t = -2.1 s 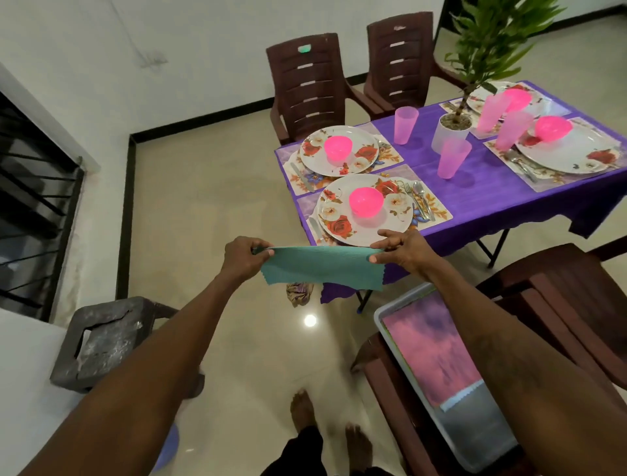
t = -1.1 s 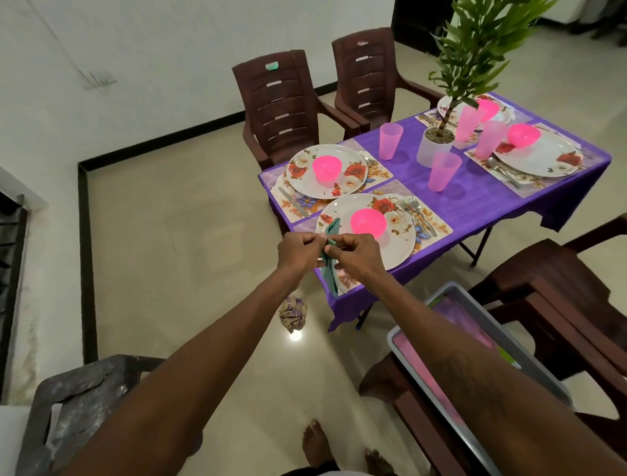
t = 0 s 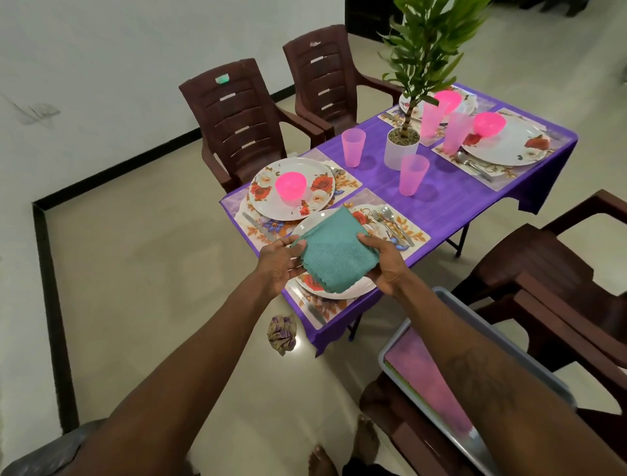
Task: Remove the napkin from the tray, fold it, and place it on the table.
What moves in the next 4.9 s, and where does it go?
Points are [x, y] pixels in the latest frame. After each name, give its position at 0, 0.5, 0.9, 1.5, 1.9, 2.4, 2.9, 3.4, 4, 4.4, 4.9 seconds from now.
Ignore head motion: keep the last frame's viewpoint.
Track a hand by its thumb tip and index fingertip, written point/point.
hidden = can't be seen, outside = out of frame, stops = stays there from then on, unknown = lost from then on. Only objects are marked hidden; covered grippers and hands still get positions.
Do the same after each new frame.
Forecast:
teal napkin: [338, 250] [361, 243] [367, 219] [378, 199] [380, 199] [374, 195] stops
pink napkin: [426, 374] [426, 374] [426, 374] [426, 374] [426, 374] [426, 374] [426, 374] [426, 374] [444, 366] [446, 367] [459, 360]
left hand: [305, 245]/[303, 241] [352, 218]/[352, 234] [357, 198]/[357, 201] [369, 181]/[367, 180] [370, 184]/[369, 181] [394, 192]/[396, 190] [458, 291]/[457, 291] [432, 333]/[420, 333] [429, 333]/[427, 330] [432, 326]/[427, 327] [436, 309]/[432, 305]
right hand: [358, 237]/[351, 238] [376, 224]/[373, 219] [379, 210]/[377, 206] [384, 198]/[392, 201] [390, 198]/[394, 202] [416, 218]/[414, 217] [466, 310]/[463, 311] [485, 396]/[483, 400] [485, 391]/[486, 392] [489, 393]/[493, 393] [518, 394]/[525, 394]

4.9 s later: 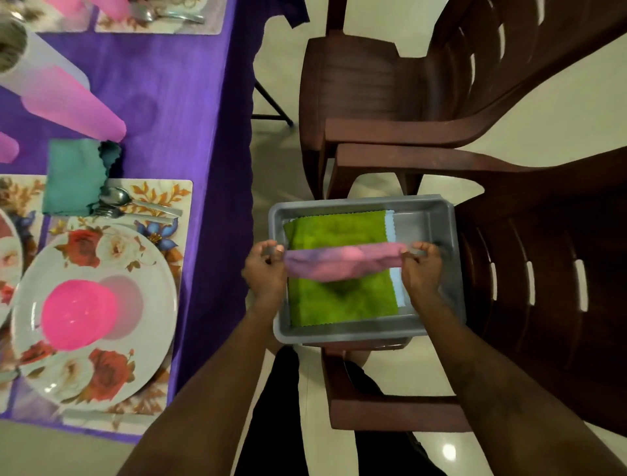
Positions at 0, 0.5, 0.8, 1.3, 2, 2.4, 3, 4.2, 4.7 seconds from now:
pink napkin: [345, 261] [335, 246] [325, 234] [295, 232] [274, 227] [253, 226] [225, 217] [187, 214] [158, 255]
left hand: [280, 248]/[275, 245] [252, 243]/[255, 230] [225, 221]/[228, 218] [243, 206]/[240, 202] [266, 211]/[257, 196] [219, 210]/[224, 199] [181, 220]/[186, 201] [111, 213]/[123, 210] [67, 216]/[89, 229]
right hand: [405, 253]/[411, 247] [401, 263]/[407, 242] [401, 233]/[401, 239] [316, 216]/[323, 224] [281, 218]/[265, 209] [278, 206]/[261, 176] [246, 239]/[263, 242] [256, 188]/[227, 197] [193, 208]/[203, 216]

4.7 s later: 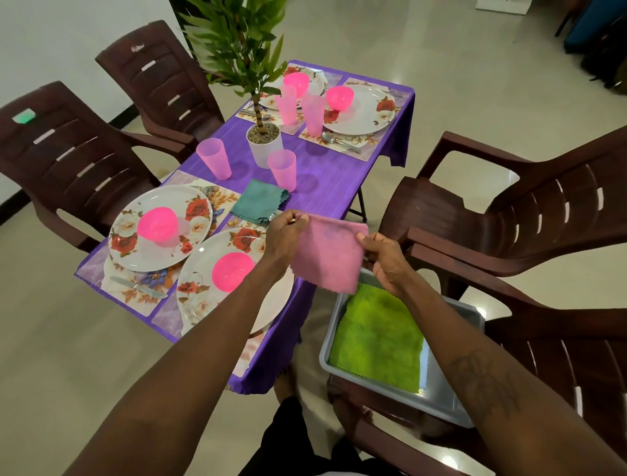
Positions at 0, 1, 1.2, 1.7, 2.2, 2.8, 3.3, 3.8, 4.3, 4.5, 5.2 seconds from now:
pink napkin: [328, 252] [270, 249] [247, 240] [200, 216] [177, 182] [199, 167] [198, 166] [190, 168] stops
left hand: [305, 218]/[308, 227] [230, 226]/[239, 227] [210, 217]/[218, 217] [165, 197]/[171, 192] [150, 168]/[155, 164] [175, 154]/[181, 150] [179, 164]/[181, 156] [187, 173]/[190, 168] [283, 204]/[287, 201] [337, 240]/[342, 235] [355, 314]/[346, 315]
right hand: [355, 237]/[357, 243] [275, 226]/[275, 228] [252, 225]/[255, 224] [193, 214]/[200, 203] [172, 183]/[182, 176] [182, 177]/[203, 163] [180, 180]/[193, 175] [197, 183]/[214, 175] [293, 218]/[300, 211] [338, 242]/[343, 240] [409, 342]/[416, 341]

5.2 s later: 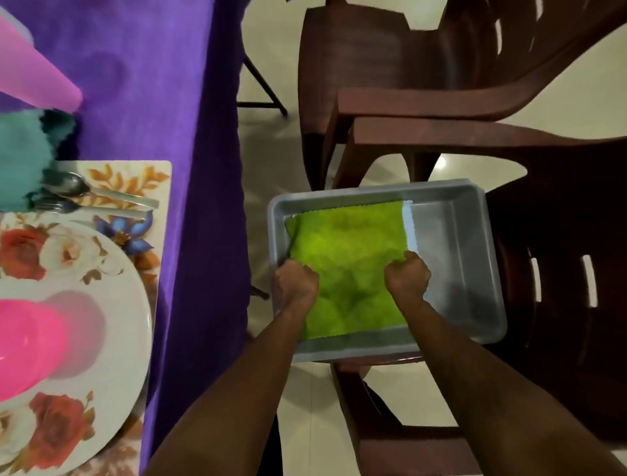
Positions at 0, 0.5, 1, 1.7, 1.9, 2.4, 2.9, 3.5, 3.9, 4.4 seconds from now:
lime green napkin: [350, 268] [355, 265] [360, 259] [353, 248] [344, 252] [314, 230] [310, 237] [271, 236] [253, 212] [215, 149]
left hand: [308, 265]/[297, 270] [311, 262]/[309, 262] [286, 254]/[288, 250] [238, 237]/[237, 221] [221, 215]/[215, 209] [220, 145]/[206, 143] [290, 144]/[285, 141] [235, 161]/[237, 155] [151, 128]/[152, 142] outside/[52, 26]
right hand: [394, 267]/[401, 259] [398, 262]/[401, 258] [412, 250]/[422, 235] [455, 240]/[456, 220] [456, 221]/[464, 222] [368, 146]/[378, 144] [316, 150]/[307, 141] [342, 190]/[313, 125] [326, 159]/[339, 147] [265, 76]/[260, 103]

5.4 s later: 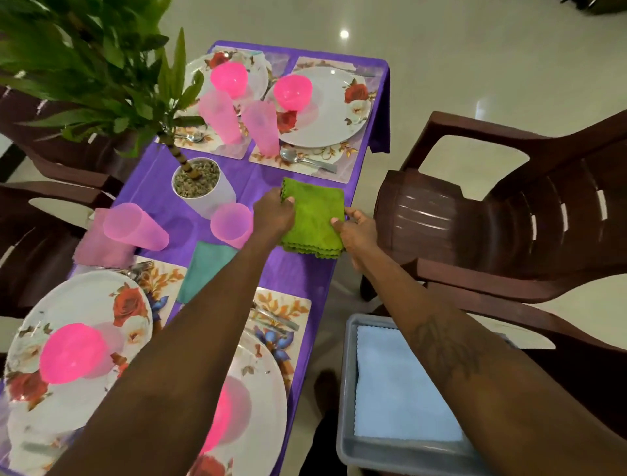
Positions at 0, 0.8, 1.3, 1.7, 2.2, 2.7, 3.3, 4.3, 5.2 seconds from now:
lime green napkin: [312, 218] [307, 200] [301, 201] stops
light blue napkin: [400, 388] [400, 388] [400, 388] [400, 388] [400, 388] [404, 380] [408, 387] [436, 392] [438, 388]
left hand: [289, 200]/[286, 200] [288, 196]/[281, 185] [371, 300]/[372, 295] [377, 381]/[366, 376] [367, 379]/[351, 371] [376, 374]/[361, 370] [362, 371]/[361, 368] [368, 363]/[366, 363] [455, 388]/[446, 368]
right hand: [332, 223]/[339, 214] [329, 205]/[338, 206] [397, 296]/[396, 293] [446, 391]/[442, 382] [443, 391]/[453, 391] [447, 388]/[449, 390] [466, 401]/[463, 384] [524, 409]/[526, 413] [462, 373]/[452, 369]

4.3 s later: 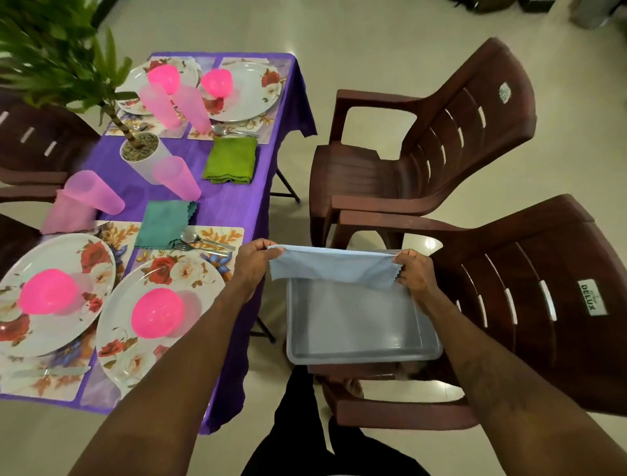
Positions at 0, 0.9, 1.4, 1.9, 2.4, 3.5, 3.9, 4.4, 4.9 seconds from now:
light blue napkin: [335, 266] [325, 249] [319, 252] [308, 254] [312, 251] [225, 247] [136, 250] [64, 262] [1, 226]
left hand: [279, 248]/[278, 249] [325, 235]/[322, 227] [315, 239]/[313, 230] [296, 241]/[305, 230] [278, 233]/[281, 229] [178, 231]/[190, 235] [92, 239]/[103, 241] [24, 272]/[25, 257] outside
right hand: [392, 260]/[391, 261] [335, 230]/[328, 229] [332, 240]/[327, 224] [330, 263]/[333, 254] [336, 235]/[343, 233] [230, 228]/[229, 227] [147, 245]/[143, 232] [67, 254]/[66, 244] [18, 223]/[17, 208]

